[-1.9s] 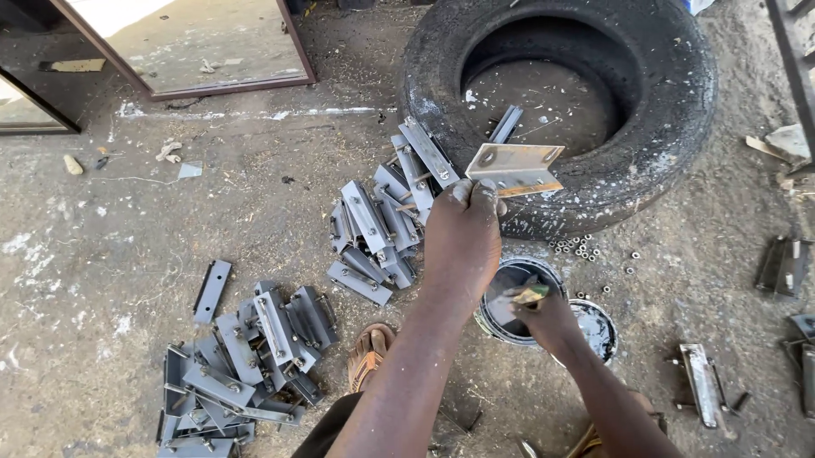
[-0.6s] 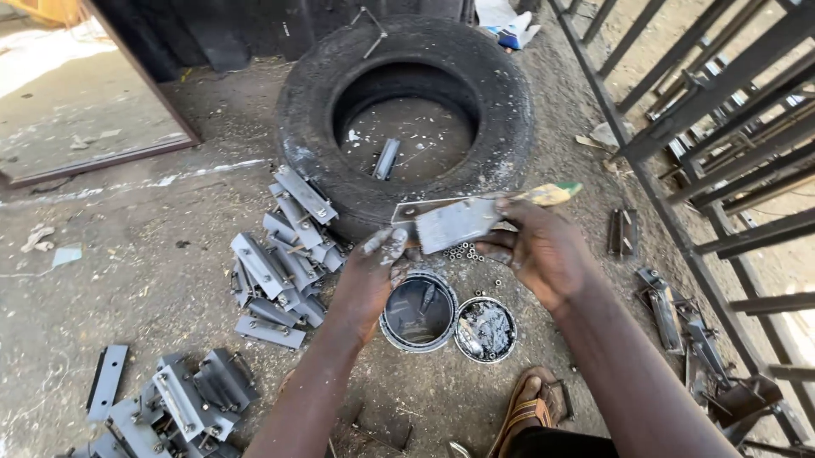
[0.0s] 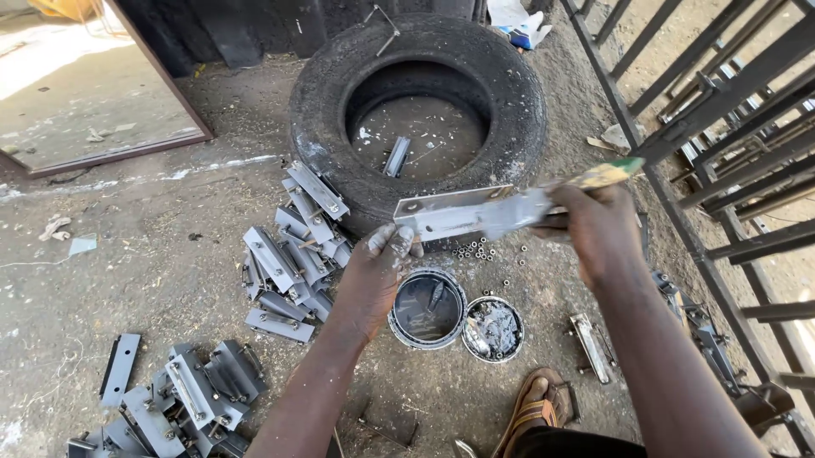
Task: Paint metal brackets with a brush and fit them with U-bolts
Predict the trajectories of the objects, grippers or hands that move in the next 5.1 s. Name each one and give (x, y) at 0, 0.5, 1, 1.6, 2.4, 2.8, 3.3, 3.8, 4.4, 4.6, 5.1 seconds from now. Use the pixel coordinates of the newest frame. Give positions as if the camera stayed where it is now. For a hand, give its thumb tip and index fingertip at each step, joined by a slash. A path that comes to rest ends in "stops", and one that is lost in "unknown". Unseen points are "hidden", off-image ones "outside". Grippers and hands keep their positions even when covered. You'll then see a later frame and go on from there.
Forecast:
metal angle bracket: (452, 214) (460, 218) (456, 218) (463, 220) (466, 245) (448, 232) (463, 241) (451, 242) (436, 217) (429, 204) (430, 208)
paint brush with green-tipped handle: (560, 195) (565, 199) (584, 191) (536, 203) (492, 208) (498, 209) (489, 210) (475, 223) (493, 206) (541, 180) (521, 184)
left hand: (408, 228)/(422, 236) (411, 235)/(424, 239) (410, 238)/(425, 241) (417, 239)/(435, 243) (423, 251)/(428, 278) (412, 243)/(425, 257) (418, 250)/(431, 269) (410, 242)/(423, 267) (394, 235)/(409, 247) (376, 234)/(391, 244) (388, 231)/(398, 247)
right hand: (556, 194)/(559, 193) (556, 212)/(549, 215) (574, 196)/(571, 195) (529, 203)/(526, 202) (483, 225)/(489, 207) (494, 225)/(500, 203) (486, 223)/(485, 209) (477, 237)/(478, 215) (475, 224)/(483, 214) (531, 198)/(531, 186) (505, 198)/(513, 184)

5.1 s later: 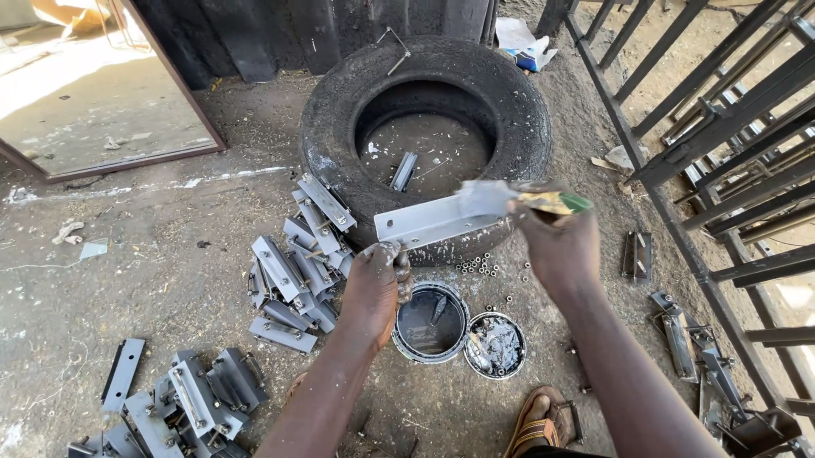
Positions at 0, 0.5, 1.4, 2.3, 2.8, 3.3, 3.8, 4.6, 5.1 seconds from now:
metal angle bracket: (437, 221) (436, 221) (435, 219) (447, 224) (455, 227) (448, 226) (450, 227) (434, 222) (441, 217)
paint brush with green-tipped handle: (525, 201) (522, 206) (560, 197) (564, 200) (540, 209) (547, 215) (572, 202) (550, 203) (512, 212)
left hand: (395, 243)/(404, 258) (399, 243)/(400, 260) (393, 241)/(393, 257) (407, 242)/(417, 243) (410, 236)/(426, 240) (401, 233)/(417, 246) (400, 244)/(417, 252) (384, 232)/(405, 242) (390, 235)/(407, 239)
right hand: (509, 214)/(518, 201) (513, 217)/(517, 204) (546, 213)/(560, 197) (547, 218)/(558, 197) (523, 220)/(530, 203) (539, 232)/(540, 216) (555, 209)/(565, 193) (536, 212)/(546, 196) (511, 213)/(510, 211)

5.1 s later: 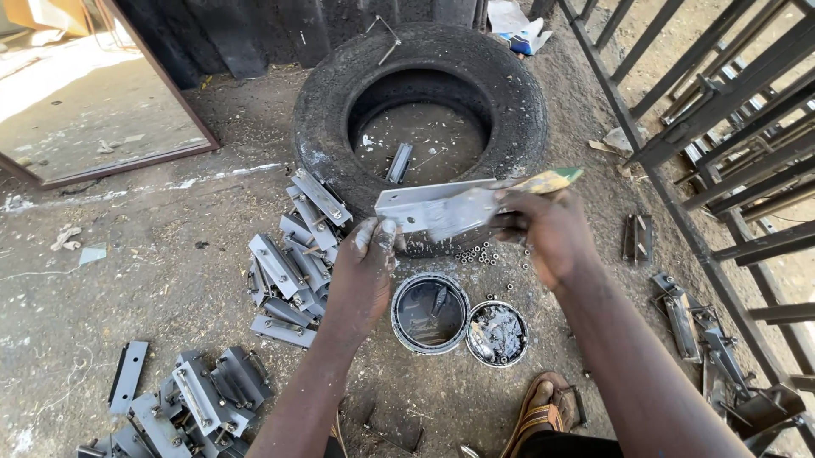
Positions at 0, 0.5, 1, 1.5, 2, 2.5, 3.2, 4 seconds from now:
metal angle bracket: (433, 207) (443, 220) (438, 216) (431, 211) (448, 241) (449, 239) (428, 226) (362, 162)
paint brush with green-tipped handle: (504, 198) (489, 182) (487, 189) (505, 194) (525, 184) (552, 198) (550, 195) (482, 198)
left hand: (382, 227)/(400, 231) (405, 235)/(422, 245) (395, 228)/(410, 222) (390, 225)/(409, 231) (407, 262)/(413, 249) (386, 260)/(403, 230) (371, 247)/(386, 234) (373, 246)/(363, 252)
right hand: (502, 200)/(502, 198) (482, 198)/(480, 179) (484, 190)/(487, 175) (496, 200)/(496, 191) (517, 199)/(510, 190) (545, 198)/(548, 193) (543, 204)/(545, 199) (477, 217)/(480, 200)

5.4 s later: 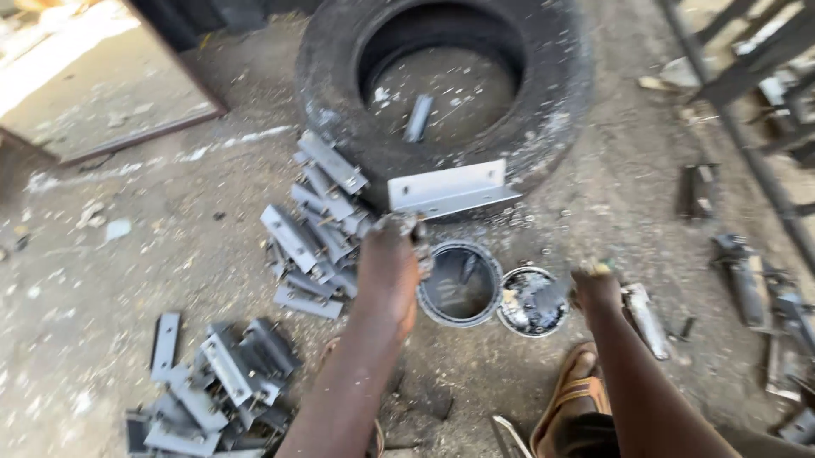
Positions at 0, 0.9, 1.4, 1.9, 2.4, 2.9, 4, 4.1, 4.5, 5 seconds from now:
metal angle bracket: (452, 190) (410, 191) (425, 211) (441, 190) (498, 205) (541, 223) (531, 216) (527, 217) (524, 219) (500, 214)
paint brush with green-tipped handle: (570, 284) (550, 302) stops
square U-bolt: (423, 402) hidden hidden (422, 358) (680, 152) (624, 171) (558, 195) (558, 191) (563, 180) (550, 184)
left hand: (406, 220)/(430, 232) (388, 229)/(382, 238) (378, 246)/(379, 233) (369, 230)/(378, 191) (417, 225)/(429, 194) (462, 234)/(476, 230) (441, 230)/(459, 202) (447, 224)/(462, 208) (456, 218)/(466, 216) (445, 222)/(455, 218)
right hand: (567, 273)/(575, 285) (421, 433)/(425, 412) (403, 409)/(406, 408) (433, 358)/(429, 365) (734, 100)/(689, 127) (652, 108)/(628, 147) (578, 144)/(570, 197) (576, 144)/(567, 195) (594, 127)/(561, 148) (566, 161)/(537, 186)

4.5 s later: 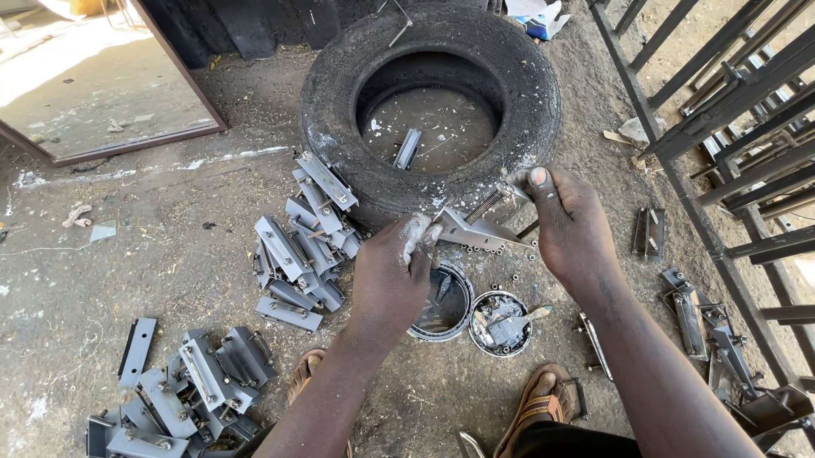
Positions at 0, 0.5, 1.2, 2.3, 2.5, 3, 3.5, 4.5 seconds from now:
metal angle bracket: (481, 235) (464, 231) (461, 241) (441, 223) (442, 222) (441, 231) (450, 246) (439, 288)
square U-bolt: (512, 207) (502, 209) (476, 232) (442, 228) (446, 231) (441, 238) (456, 247) hidden
left hand: (428, 231)/(437, 231) (420, 235)/(428, 232) (417, 230)/(426, 241) (397, 227)/(414, 241) (410, 229)/(424, 244) (421, 245)/(432, 261) (458, 267)/(458, 287) (437, 310)/(438, 300)
right hand: (534, 169)/(512, 183) (513, 192)/(494, 211) (448, 278)/(475, 227) (461, 245)/(487, 246) (452, 229)/(484, 241) (440, 252)/(448, 266) (473, 260)/(482, 269) (456, 300)/(458, 298)

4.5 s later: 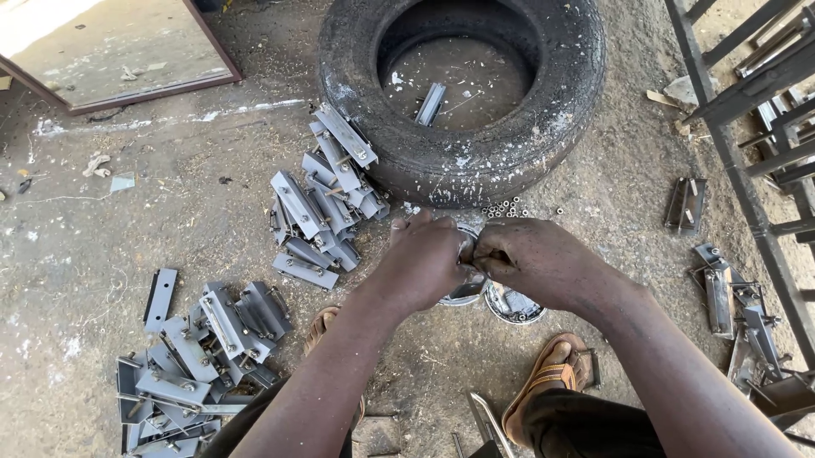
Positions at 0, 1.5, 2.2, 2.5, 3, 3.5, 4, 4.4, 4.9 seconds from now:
metal angle bracket: (466, 252) (418, 234) (411, 240) (402, 228) (402, 206) (421, 209) (442, 198) (442, 203) (442, 192)
paint brush with green-tipped handle: (520, 303) (544, 287) (478, 228) (444, 241) (460, 240) (494, 219) (585, 177) (633, 165) (630, 173)
square U-bolt: hidden (402, 231) (399, 229) (394, 219) (386, 203) (407, 206) (421, 200) stops
left hand: (463, 274)/(464, 264) (397, 226)/(398, 214) (391, 240)/(403, 222) (376, 229)/(385, 223) (377, 211)/(395, 203) (398, 212)/(405, 198) (422, 211)/(426, 191) (432, 210)/(430, 189) (424, 208)/(426, 178)
right hand: (485, 264)/(486, 263) (547, 282)/(562, 299) (497, 237)/(496, 235) (451, 254)/(456, 255) (469, 246)/(478, 254) (512, 226)/(513, 214) (558, 189)/(559, 181) (565, 179)/(563, 166) (552, 184)/(547, 170)

